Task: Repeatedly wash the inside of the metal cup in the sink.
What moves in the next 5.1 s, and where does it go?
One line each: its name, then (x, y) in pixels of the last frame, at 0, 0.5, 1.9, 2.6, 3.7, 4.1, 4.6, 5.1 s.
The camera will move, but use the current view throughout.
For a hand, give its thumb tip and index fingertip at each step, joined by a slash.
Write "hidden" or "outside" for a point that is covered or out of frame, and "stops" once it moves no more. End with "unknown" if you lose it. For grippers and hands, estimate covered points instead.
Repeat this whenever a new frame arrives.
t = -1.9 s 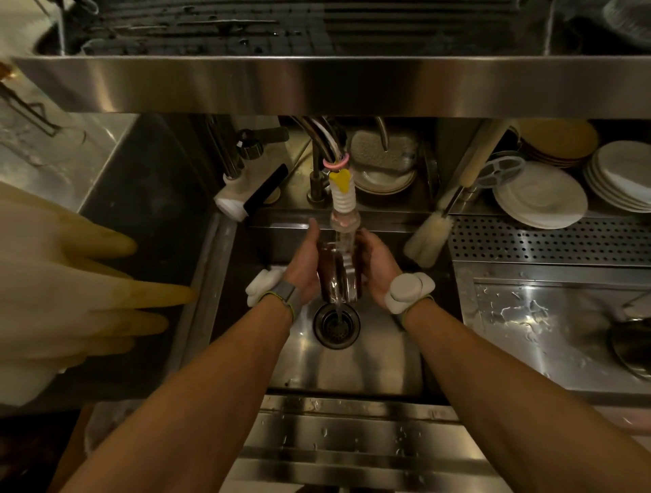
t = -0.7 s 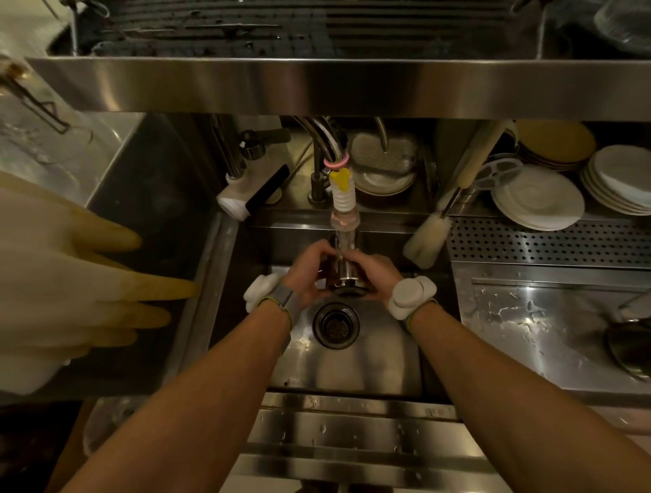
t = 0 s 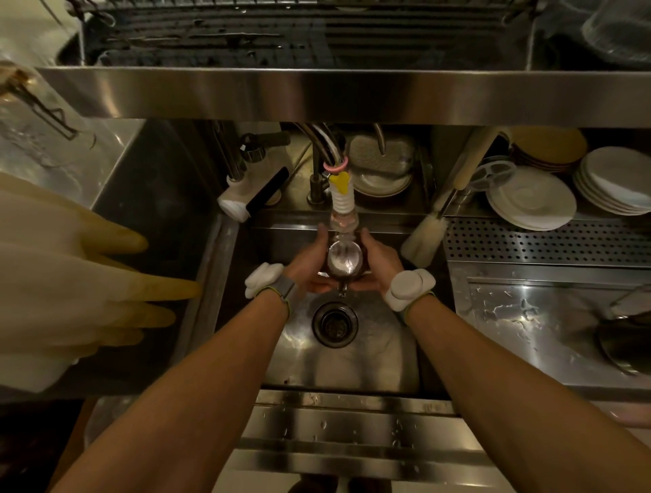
small steel cup with handle: (344, 260) (333, 252) (328, 269) (340, 262) (338, 260) (345, 254) (344, 257) (341, 262)
left hand: (324, 220)/(343, 251) (315, 229)/(320, 245) (305, 239)/(312, 263) (293, 234)/(301, 254) (332, 240)/(345, 268) (298, 246)/(308, 267) (300, 186)/(276, 169) (286, 160)/(276, 141)
right hand: (359, 228)/(350, 245) (342, 235)/(341, 247) (325, 275)/(351, 248) (350, 249)/(355, 252) (325, 283)/(345, 236) (330, 276)/(348, 230) (330, 281)/(348, 233) (329, 285)/(346, 237)

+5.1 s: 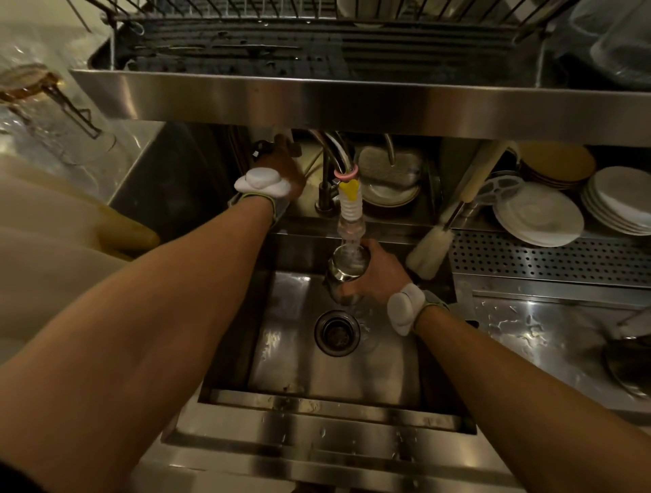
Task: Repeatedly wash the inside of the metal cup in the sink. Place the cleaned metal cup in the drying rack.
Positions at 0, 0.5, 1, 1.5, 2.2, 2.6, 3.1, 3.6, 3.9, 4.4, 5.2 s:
small steel cup with handle: (347, 269) (350, 270) (356, 263) (357, 274) (345, 275) (351, 297) (350, 304) (356, 297) (361, 276) (378, 296) (400, 280)
left hand: (297, 167)/(288, 148) (298, 173)/(291, 157) (298, 176)/(283, 149) (315, 270)/(306, 247) (363, 279)/(346, 269) (362, 274)/(340, 287) (318, 294)/(307, 297) (329, 306)/(324, 284) (348, 309)/(350, 279) (351, 337)/(350, 277) (396, 302)/(381, 292)
right hand: (334, 291)/(352, 245) (337, 293)/(354, 246) (342, 284)/(365, 243) (346, 302)/(366, 263) (330, 308)/(346, 250) (341, 325)/(350, 273) (345, 327)/(365, 279) (346, 326)/(362, 267) (362, 320)/(371, 246) (373, 321)/(395, 257) (380, 246)/(410, 280)

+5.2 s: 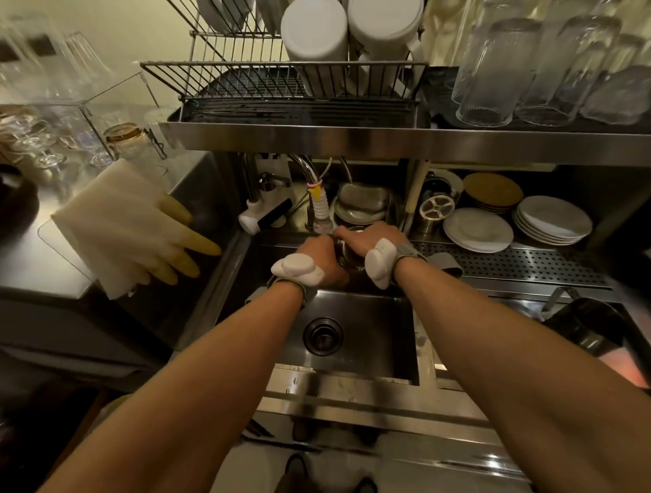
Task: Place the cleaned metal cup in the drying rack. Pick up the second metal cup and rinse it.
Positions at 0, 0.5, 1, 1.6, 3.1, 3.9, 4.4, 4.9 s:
small steel cup with handle: (349, 251) (348, 191) (274, 109) (199, 16) (216, 55) hidden hidden hidden
steel pitcher cup with spout and handle: (584, 325) (584, 325) (584, 325) (584, 325) (584, 325) (584, 325) (573, 328) (532, 299)
left hand: (348, 269)/(338, 262) (325, 208)/(317, 211) (226, 113)/(230, 105) (125, 14)/(127, 6) outside (565, 271)/(553, 257) (583, 313)/(584, 295) (569, 331)/(537, 271)
right hand: (333, 224)/(355, 250) (320, 174)/(362, 168) (235, 123)/(263, 60) (114, 27)/outside (164, 18)/(201, 5) (553, 274)/(554, 271) (579, 331)/(611, 294) (539, 288)/(568, 274)

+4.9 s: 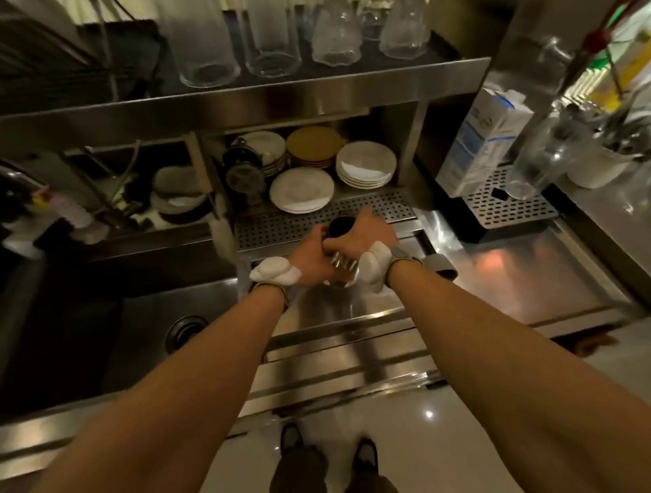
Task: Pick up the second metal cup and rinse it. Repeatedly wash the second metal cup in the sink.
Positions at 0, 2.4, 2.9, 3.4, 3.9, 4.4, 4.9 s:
steel pitcher cup with spout and handle: (342, 250) (129, 264) (132, 261) (127, 257) (131, 269) (128, 276) (121, 276)
right hand: (323, 243)/(357, 221) (149, 254)/(149, 267) (150, 252)/(153, 266) (142, 250)/(151, 268) (150, 258)/(151, 272) (152, 256)/(151, 270) (146, 257)/(145, 271)

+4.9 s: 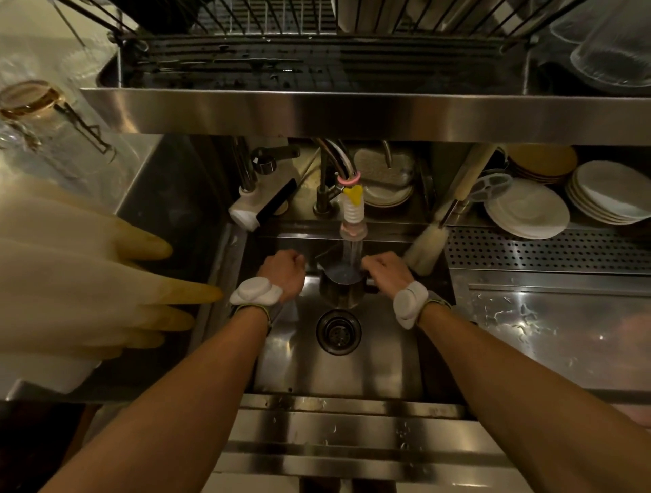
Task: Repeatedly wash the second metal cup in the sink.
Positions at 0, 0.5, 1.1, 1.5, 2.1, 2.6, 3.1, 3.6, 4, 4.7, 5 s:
steel pitcher cup with spout and handle: (342, 278) (338, 280) (382, 268) (387, 246) (343, 284) (342, 278) (335, 276) (339, 274) (345, 273) (358, 279) (377, 277)
left hand: (301, 255)/(301, 261) (299, 259)/(300, 268) (322, 265)/(315, 271) (320, 269)/(313, 274) (313, 277)/(307, 279) (313, 272)/(310, 275) (312, 269)/(308, 275) (310, 268)/(308, 271) (313, 269)/(309, 271) (317, 266)/(313, 268) (323, 267)/(317, 272)
right hand: (360, 259)/(363, 277) (355, 262)/(358, 281) (369, 268)/(377, 268) (375, 259)/(383, 259) (357, 270)/(367, 289) (363, 266)/(367, 285) (357, 262)/(361, 281) (362, 258)/(365, 278) (361, 261)/(366, 280) (357, 265)/(364, 277) (369, 274)/(384, 280)

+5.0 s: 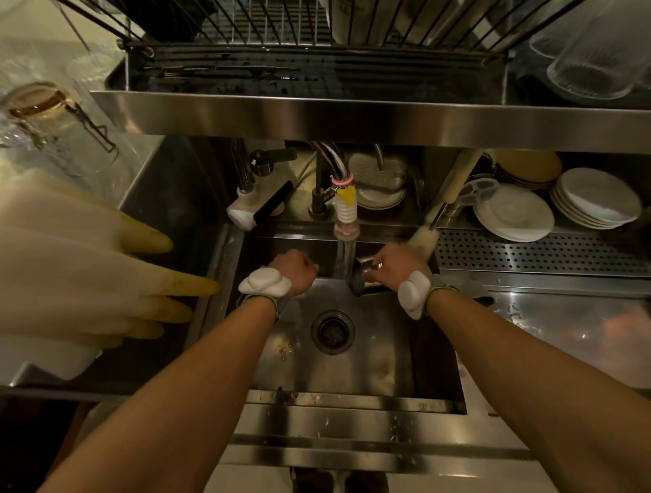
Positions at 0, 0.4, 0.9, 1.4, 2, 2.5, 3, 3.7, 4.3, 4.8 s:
steel pitcher cup with spout and handle: (370, 275) (374, 260) (355, 272) (345, 263) (341, 265) (338, 265) (356, 269) (335, 264) (343, 264) (342, 271)
left hand: (318, 266)/(312, 271) (320, 264)/(313, 268) (320, 271)/(313, 271) (352, 271)/(341, 253) (338, 245)/(342, 268) (328, 237)/(342, 262) (328, 272)/(340, 256) (310, 261)/(317, 267) (304, 270)/(311, 273) (315, 266)/(319, 272)
right hand: (362, 273)/(376, 279) (364, 265)/(374, 259) (361, 246)/(371, 268) (376, 245)/(381, 257) (362, 235)/(352, 246) (359, 247)/(350, 256) (332, 266)/(354, 253) (325, 290)/(344, 244) (333, 291)/(349, 243) (335, 296)/(346, 245)

